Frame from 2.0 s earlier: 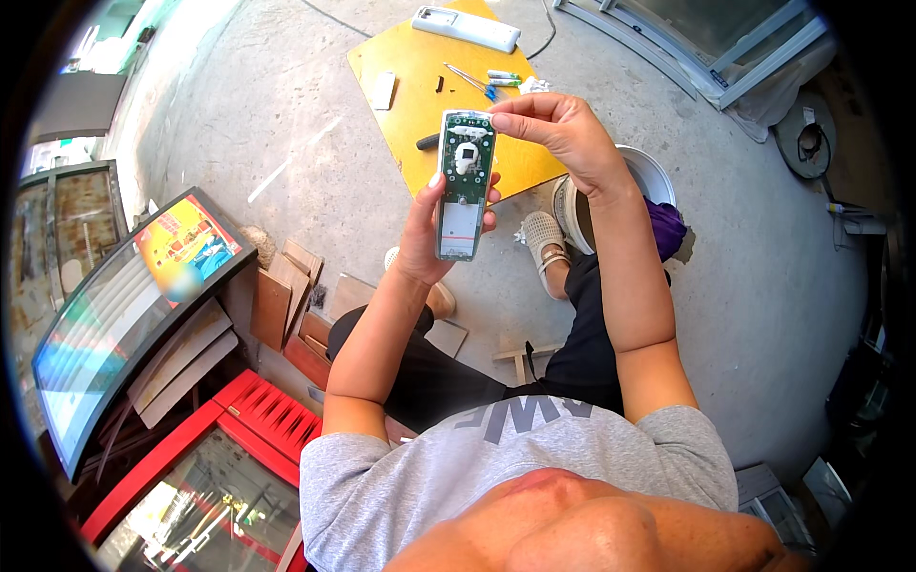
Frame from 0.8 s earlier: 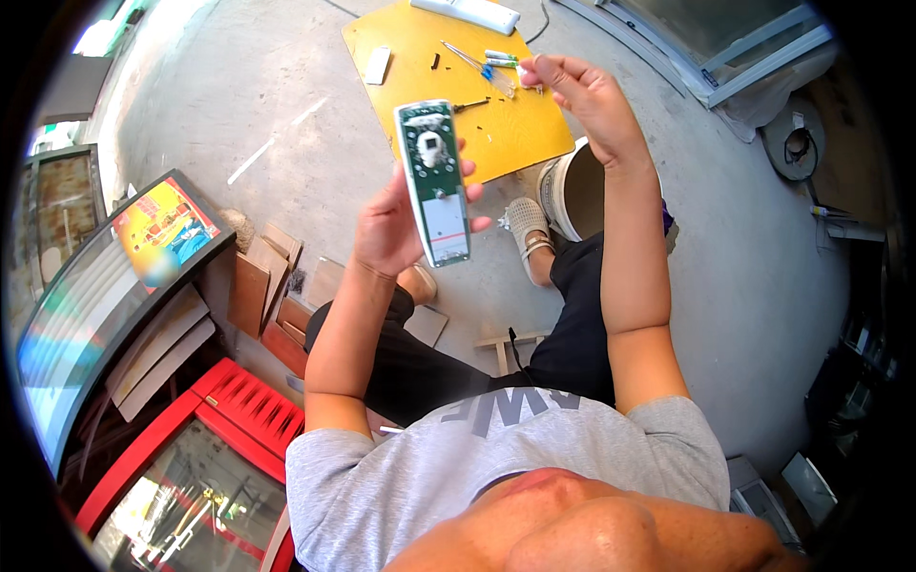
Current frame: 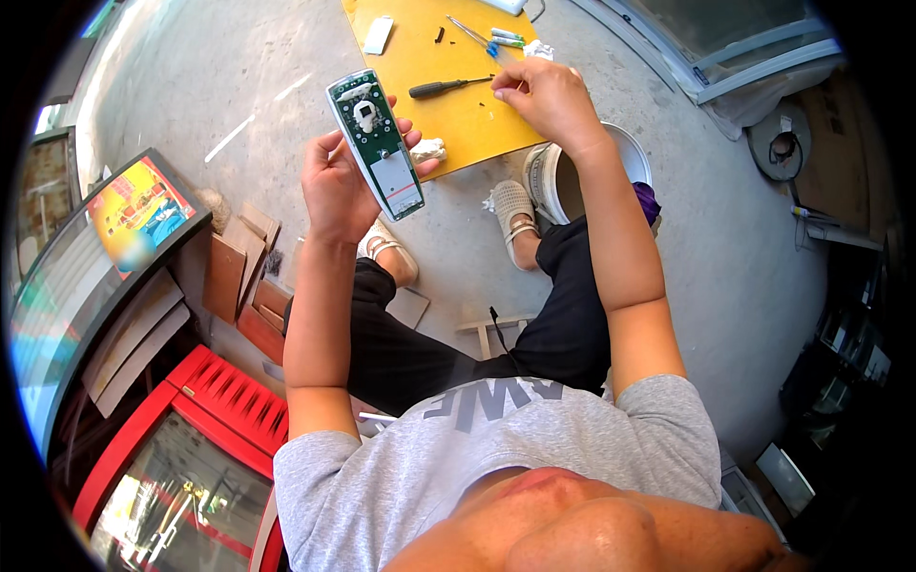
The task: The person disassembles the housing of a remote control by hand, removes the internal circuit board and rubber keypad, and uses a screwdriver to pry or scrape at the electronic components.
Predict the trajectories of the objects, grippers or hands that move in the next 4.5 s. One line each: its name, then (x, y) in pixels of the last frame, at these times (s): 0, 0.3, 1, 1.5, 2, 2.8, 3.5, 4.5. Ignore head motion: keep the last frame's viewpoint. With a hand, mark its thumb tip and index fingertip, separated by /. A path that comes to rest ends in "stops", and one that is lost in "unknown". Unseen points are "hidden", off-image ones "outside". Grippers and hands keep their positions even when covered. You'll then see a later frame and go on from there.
opened white remote control with green circuit board: (376, 144) (397, 153) (448, 154) (468, 159) (467, 159) (466, 169) (348, 129) (417, 130)
black-handled screwdriver: (441, 87) (441, 87) (441, 87) (441, 87) (441, 87) (441, 87) (414, 90) (490, 50)
tiny metal screw: hidden hidden (475, 67) (457, 92) (456, 92) hidden hidden hidden
left hand: (338, 132)/(393, 98) (347, 124)/(416, 107) (405, 113)/(471, 112) (431, 115)/(489, 123) (435, 115)/(487, 123) (428, 122)/(491, 126) (301, 104)/(358, 71) (365, 93)/(431, 78)
right hand: (504, 88)/(505, 83) (484, 101)/(489, 97) (481, 70)/(479, 65) (463, 94)/(460, 89) (465, 97)/(463, 88) (488, 56)/(479, 54) (423, 90)/(416, 83) (495, 52)/(501, 25)

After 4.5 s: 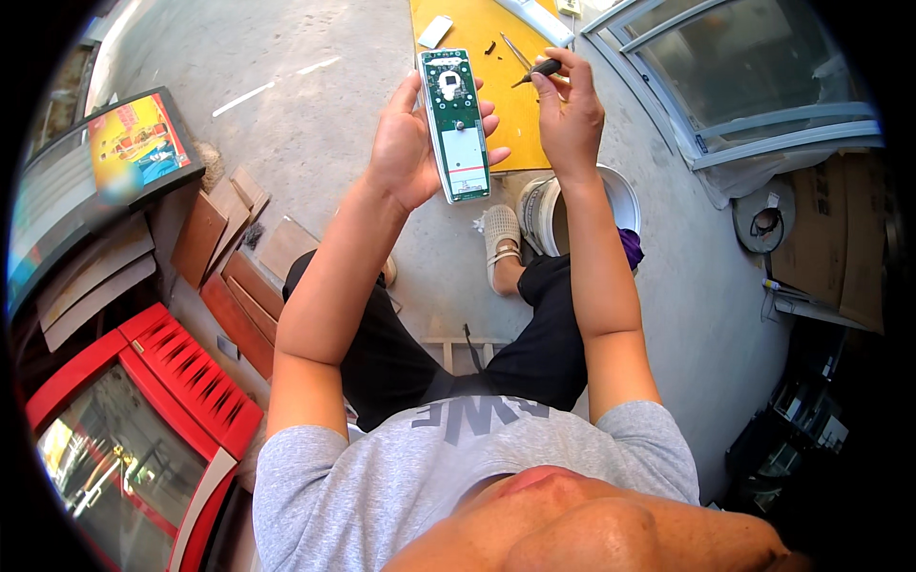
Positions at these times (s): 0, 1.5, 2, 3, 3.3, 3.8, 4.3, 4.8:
opened white remote control with green circuit board: (455, 124) (506, 161) (501, 159) (504, 161) (501, 158) stops
black-handled screwdriver: (540, 71) (560, 78) (550, 83) (565, 86) (562, 83) (564, 81) (567, 84) (571, 88)
left hand: (417, 77)/(482, 81) (481, 103)/(531, 129) (479, 102)/(528, 129) (485, 102)/(535, 130) (480, 99)/(532, 126) stops
right hand: (541, 75)/(555, 53) (548, 87)/(580, 53) (555, 87)/(566, 54) (576, 82)/(574, 47) (567, 80)/(570, 44) (568, 78)/(576, 43) (568, 79)/(581, 45) (568, 84)/(584, 44)

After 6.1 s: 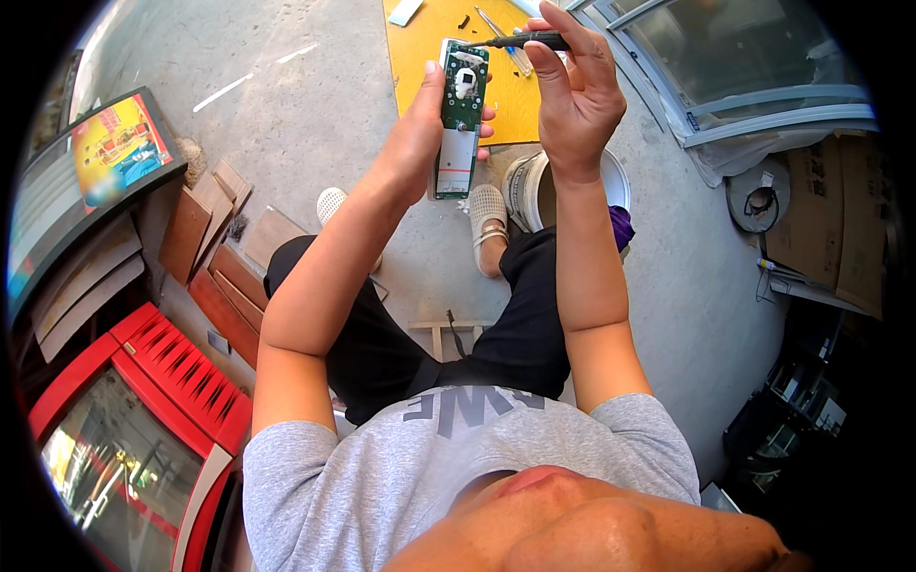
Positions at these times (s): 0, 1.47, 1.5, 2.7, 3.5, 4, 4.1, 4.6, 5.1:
opened white remote control with green circuit board: (461, 120) (474, 123) (475, 123) (397, 81) stops
black-handled screwdriver: (522, 40) (535, 45) (536, 45) (477, 65) (479, 83) stops
left hand: (431, 64)/(488, 81) (448, 70)/(494, 86) (448, 70)/(494, 85) (357, 46)/(412, 40) (357, 44)/(418, 32) (364, 44)/(424, 30) (363, 45)/(425, 31) (362, 45)/(423, 37) (357, 51)/(417, 35)
right hand: (530, 46)/(543, 10) (535, 51)/(557, 15) (533, 51)/(556, 16) (492, 77)/(502, 65) (523, 75)/(524, 72) (523, 69)/(522, 69) (522, 70)/(523, 70) (519, 73)/(525, 72) (538, 67)/(540, 64)

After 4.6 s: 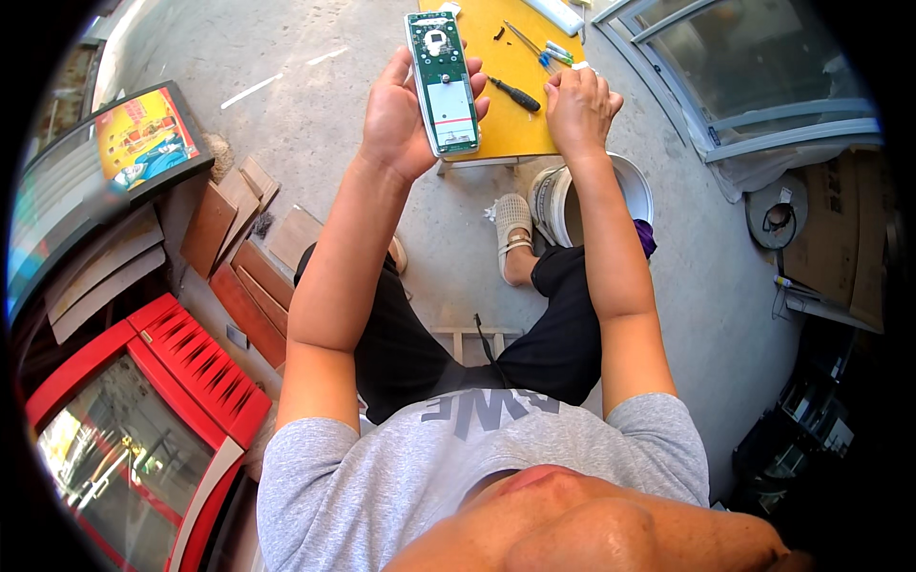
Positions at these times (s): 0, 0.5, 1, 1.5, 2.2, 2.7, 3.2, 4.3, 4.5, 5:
opened white remote control with green circuit board: (444, 84) (438, 85) (434, 85) (436, 86) (454, 91) (509, 127) (513, 126) (512, 131) (499, 125) (453, 98)
black-handled screwdriver: (514, 94) (514, 94) (514, 94) (514, 94) (514, 94) (514, 94) (514, 94) (514, 94) (514, 94) (523, 60)
tiny metal screw: hidden hidden hidden hidden (560, 49) (539, 57) (546, 60) (547, 63) hidden hidden
left hand: (402, 52)/(462, 47) (398, 56)/(456, 44) (399, 56)/(453, 43) (400, 56)/(456, 44) (416, 58)/(474, 53) (485, 84)/(539, 99) (489, 84)/(543, 100) (489, 89)/(542, 104) (469, 82)/(527, 94) (417, 61)/(476, 56)
right hand: (550, 86)/(556, 85) (569, 80)/(571, 77) (603, 79)/(602, 76) (561, 86)/(560, 83) (562, 52)/(563, 49) (546, 66)/(542, 58) (554, 71)/(550, 64) (556, 71)/(552, 63) (545, 73)/(542, 68) (536, 78)/(545, 71)

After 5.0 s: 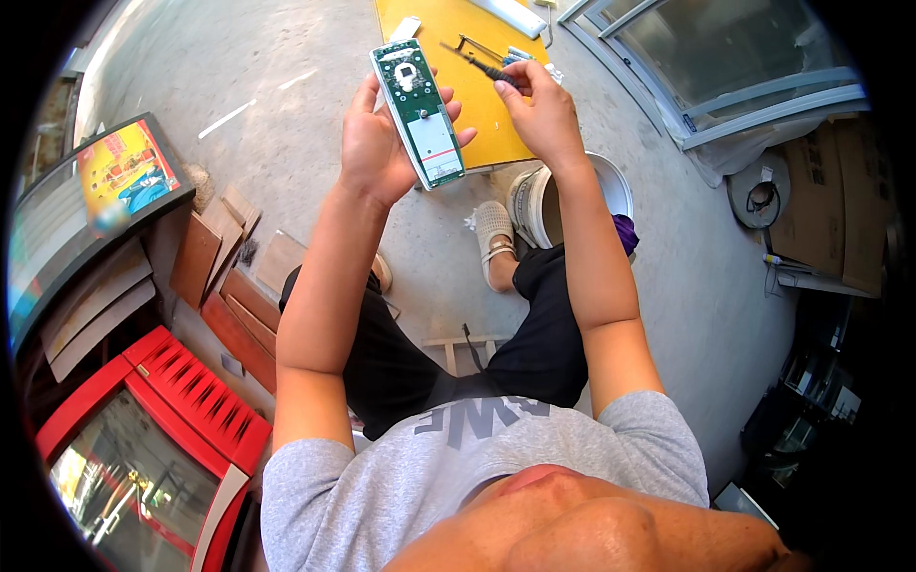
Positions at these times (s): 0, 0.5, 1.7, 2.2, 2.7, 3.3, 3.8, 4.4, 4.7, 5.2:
opened white remote control with green circuit board: (418, 114) (462, 131) (471, 141) (474, 138) (481, 138) stops
black-handled screwdriver: (485, 69) (546, 54) (530, 65) (532, 62) (545, 57) (548, 58) (546, 61) stops
left hand: (379, 81)/(437, 69) (427, 88)/(483, 91) (433, 91)/(485, 110) (436, 90)/(488, 107) (443, 88)/(497, 106) stops
right hand: (500, 85)/(508, 77) (565, 56)/(574, 41) (537, 67)/(553, 32) (544, 61)/(561, 21) (557, 56)/(568, 16) (555, 60)/(562, 21) (548, 61)/(556, 22) (552, 60)/(561, 17) (549, 60)/(555, 17) (550, 61)/(559, 25)

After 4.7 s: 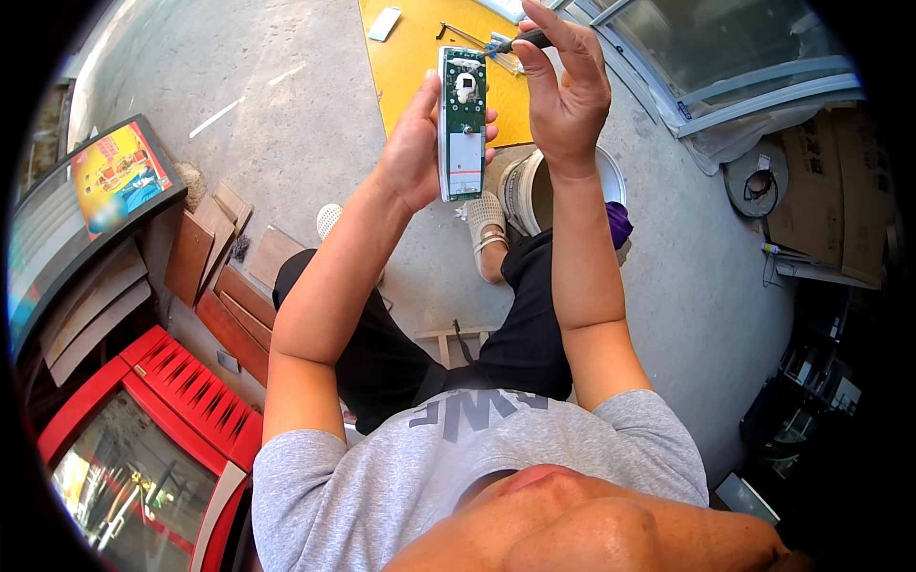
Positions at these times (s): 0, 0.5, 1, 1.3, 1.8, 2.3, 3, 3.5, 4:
opened white remote control with green circuit board: (462, 123) (464, 126) (462, 125) (463, 126) (457, 125) (369, 90) (376, 90) (370, 72) (386, 69)
black-handled screwdriver: (521, 41) (526, 45) (528, 44) (529, 47) (532, 49) (475, 78) (449, 79) stops
left hand: (427, 77)/(485, 89) (430, 79)/(487, 91) (426, 77)/(483, 92) (427, 77)/(481, 96) (418, 77)/(472, 94) (330, 73)/(378, 53) (342, 69)/(389, 59) (329, 56)/(380, 40) (344, 50)/(399, 33)
right hand: (525, 40)/outside (528, 42)/(534, 3) (520, 46)/(528, 5) (510, 51)/(523, 20) (521, 50)/(541, 20) (484, 82)/(493, 70) (469, 47)/(468, 45) (452, 36)/(460, 32) (446, 45)/(442, 44)

